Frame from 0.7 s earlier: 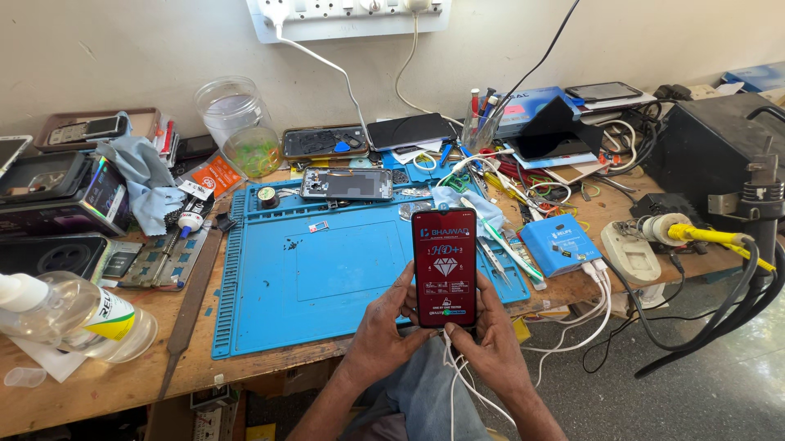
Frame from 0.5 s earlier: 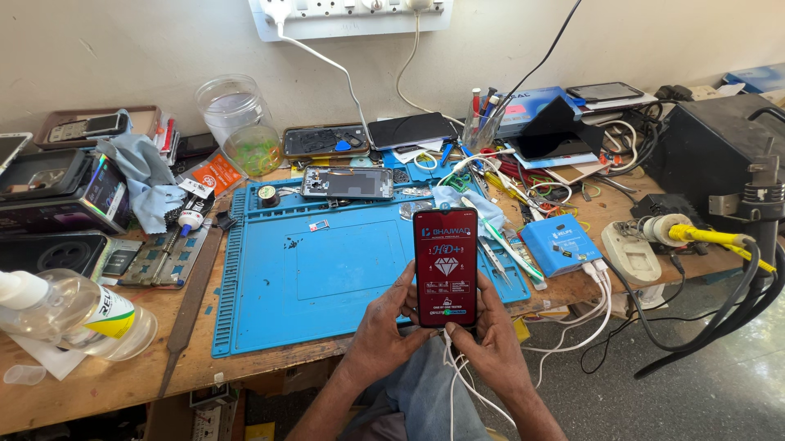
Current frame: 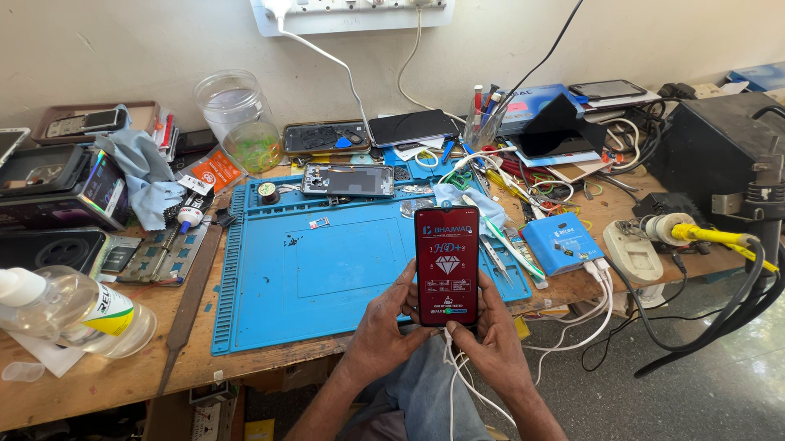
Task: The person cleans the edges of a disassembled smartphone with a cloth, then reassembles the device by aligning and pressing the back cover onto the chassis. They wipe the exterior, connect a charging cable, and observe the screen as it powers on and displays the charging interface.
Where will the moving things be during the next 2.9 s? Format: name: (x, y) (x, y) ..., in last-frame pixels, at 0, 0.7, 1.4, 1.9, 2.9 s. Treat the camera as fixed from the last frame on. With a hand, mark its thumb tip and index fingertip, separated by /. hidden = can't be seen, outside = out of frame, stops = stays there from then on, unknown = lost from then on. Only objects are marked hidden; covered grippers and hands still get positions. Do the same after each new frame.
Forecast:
smartphone with red printed screen protector: (446, 266) (439, 257) (443, 256) (431, 260) (576, 320)
white charging cable: (465, 379) (461, 384) (463, 385) (453, 374) (526, 413)
left hand: (441, 329)/(416, 254) (433, 326)/(409, 249) (435, 322)/(413, 246) (428, 329)/(407, 253) (350, 210)/(354, 197)
right hand: (452, 325)/(470, 270) (455, 289)/(471, 239) (462, 282)/(473, 216) (461, 293)/(465, 257) (573, 352)/(571, 323)

